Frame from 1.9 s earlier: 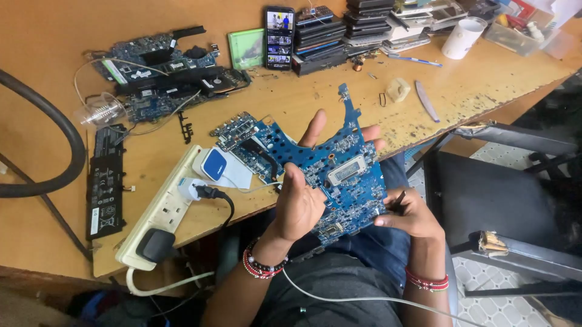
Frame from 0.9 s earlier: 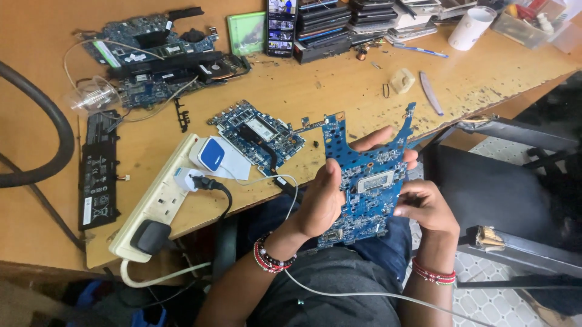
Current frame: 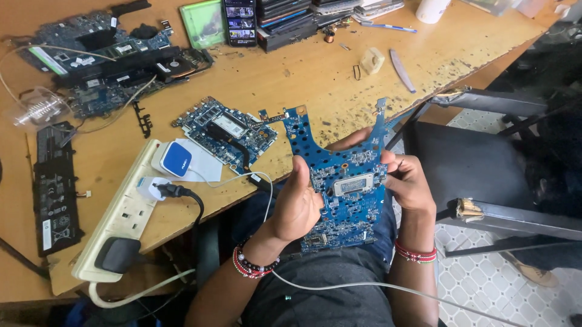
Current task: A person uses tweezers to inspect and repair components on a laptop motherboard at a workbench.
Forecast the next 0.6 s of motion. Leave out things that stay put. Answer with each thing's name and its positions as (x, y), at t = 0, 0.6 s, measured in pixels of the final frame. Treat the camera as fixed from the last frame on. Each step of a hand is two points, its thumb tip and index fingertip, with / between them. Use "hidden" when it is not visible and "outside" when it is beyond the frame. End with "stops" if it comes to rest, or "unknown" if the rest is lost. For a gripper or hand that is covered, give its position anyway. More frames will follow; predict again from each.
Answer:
metal tweezers: (398, 167) (420, 153)
left hand: (302, 161)/(335, 137) (313, 172)/(338, 149)
right hand: (374, 181)/(377, 171) (412, 156)/(393, 157)

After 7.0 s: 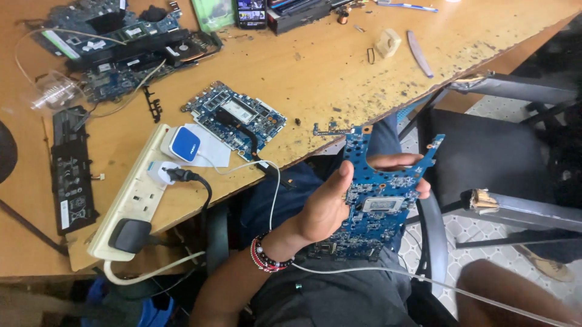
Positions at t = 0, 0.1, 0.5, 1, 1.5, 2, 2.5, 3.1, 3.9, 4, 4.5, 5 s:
large blue laptop motherboard with curved cutout: (373, 207) (374, 208) (383, 221) (376, 216) (375, 221) (366, 217) (361, 216) (387, 216) (376, 219) stops
metal tweezers: hidden hidden hidden (463, 227) (425, 224) (416, 220) (407, 224) (467, 224) (397, 205) (397, 204) (395, 203) (391, 196)
left hand: (349, 163)/(416, 161) (348, 163)/(414, 160) (366, 173)/(428, 175) (368, 167)/(417, 167) (367, 177)/(410, 151) (372, 170)/(403, 165) (339, 154)/(391, 151) (383, 187)/(417, 209) (376, 177)/(410, 176) (376, 178)/(409, 184) (373, 178)/(407, 168) (375, 181)/(390, 142)

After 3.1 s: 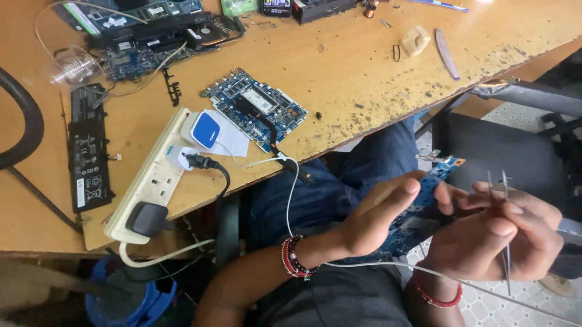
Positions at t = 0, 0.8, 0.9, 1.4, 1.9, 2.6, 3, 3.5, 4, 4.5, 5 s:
large blue laptop motherboard with curved cutout: (414, 213) (399, 216) (399, 217) (403, 219) (401, 217) (398, 209) (396, 206) (391, 208) (397, 209) (398, 210) (409, 206)
metal tweezers: (502, 227) (426, 203) (425, 202) (423, 201) (419, 194) (409, 177) (408, 174) (403, 166) (412, 183) (416, 177) (418, 179)
left hand: (414, 184)/(445, 209) (404, 174)/(438, 175) (404, 174)/(437, 183) (402, 173)/(437, 167) (404, 177)/(421, 139) (397, 173)/(412, 133) (396, 170)/(411, 129) (401, 165)/(413, 126) (400, 166)/(412, 125) (409, 170)/(434, 163) (389, 184)/(409, 173)
right hand: (504, 224)/(508, 211) (419, 216)/(419, 192) (416, 215)/(416, 192) (415, 217)/(415, 193) (414, 210)/(409, 190) (403, 180)/(385, 177) (396, 195)/(385, 177) (408, 213)/(396, 163) (412, 195)/(416, 174) (420, 180)/(422, 167) (410, 182)/(420, 171)

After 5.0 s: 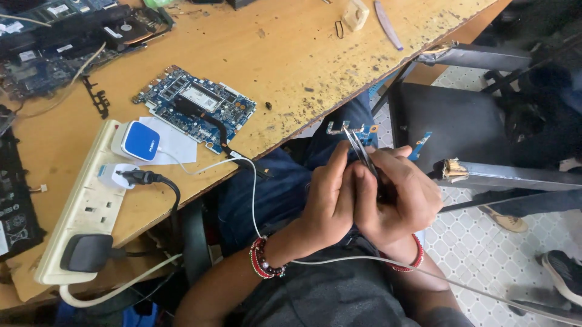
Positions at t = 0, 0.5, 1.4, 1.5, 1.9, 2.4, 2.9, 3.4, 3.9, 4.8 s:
large blue laptop motherboard with curved cutout: (366, 186) (366, 185) (365, 184) (363, 182) (364, 197) (364, 195) (365, 198) (373, 203) (368, 203) (376, 195)
metal tweezers: (366, 160) (361, 156) (360, 151) (357, 149) (370, 158) (365, 158) (369, 154) (386, 159) (382, 160) (376, 164)
left hand: (344, 168)/(362, 152) (344, 166)/(363, 151) (345, 162)/(363, 147) (346, 159)/(361, 143) (355, 164)/(371, 146) (348, 171)/(362, 154) (350, 169)/(364, 151) (376, 181)/(379, 176) (365, 175)/(367, 151) (368, 176)/(374, 167)
right hand: (358, 165)/(367, 151) (356, 160)/(363, 149) (358, 157)/(364, 150) (357, 154)/(361, 147) (367, 164)/(371, 155) (360, 159)/(364, 155) (368, 157)/(368, 151) (385, 165)/(393, 154) (384, 171)/(387, 160) (378, 173)/(382, 166)

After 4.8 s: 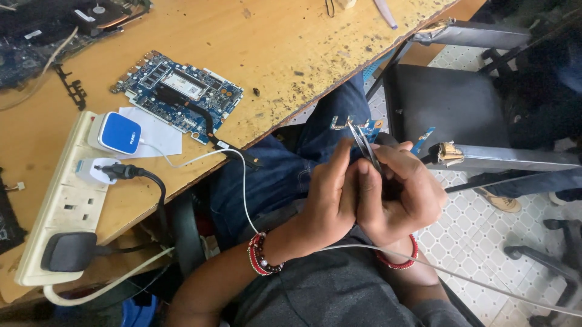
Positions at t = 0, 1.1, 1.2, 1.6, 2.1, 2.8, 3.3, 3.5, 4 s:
large blue laptop motherboard with curved cutout: (368, 183) (372, 183) (372, 182) (376, 183) (374, 183) (374, 183) (360, 190) (356, 189) (355, 190)
metal tweezers: (367, 152) (367, 156) (367, 156) (368, 158) (362, 164) (356, 164) (370, 157) (366, 155) (362, 155)
left hand: (360, 164)/(366, 155) (363, 163)/(373, 141) (363, 162)/(373, 141) (364, 167)/(373, 148) (363, 163)/(372, 141) (367, 163)/(385, 134) (355, 159)/(360, 119) (351, 156)/(356, 111) (352, 157)/(356, 114)
right hand: (369, 162)/(374, 153) (359, 168)/(371, 159) (358, 169)/(370, 159) (363, 168)/(374, 159) (352, 170)/(365, 163) (355, 171)/(361, 161) (370, 170)/(375, 160) (368, 167)/(371, 157) (364, 164)/(367, 155)

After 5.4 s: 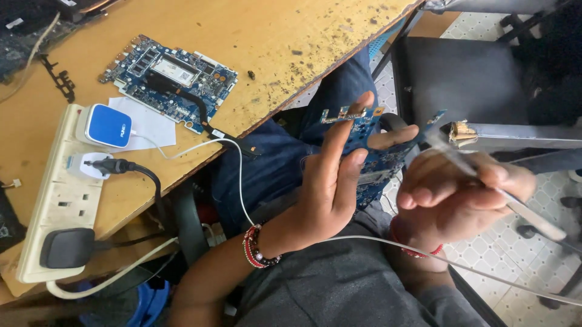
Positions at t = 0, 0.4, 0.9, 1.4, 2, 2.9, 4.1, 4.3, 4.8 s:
large blue laptop motherboard with curved cutout: (376, 171) (373, 165) (375, 172) (387, 184) (384, 189) (384, 189) (385, 188) (383, 187) (378, 186)
metal tweezers: (491, 184) (420, 178) (412, 169) (425, 188) (431, 196) (430, 192) (427, 191) (424, 188) (413, 190)
left hand: (357, 160)/(361, 115) (363, 156)/(369, 109) (366, 156)/(373, 113) (374, 161)/(375, 110) (374, 163)/(378, 115) (371, 165)/(372, 119) (373, 167)/(381, 122) (373, 165)/(378, 121) (369, 163)/(379, 115)
right hand: (502, 199)/(487, 179) (412, 174)/(432, 170) (399, 170)/(411, 165) (411, 179)/(424, 184) (410, 176)/(422, 184) (412, 174)/(421, 180) (413, 178)/(429, 183) (409, 170)/(425, 177) (400, 179)/(414, 182)

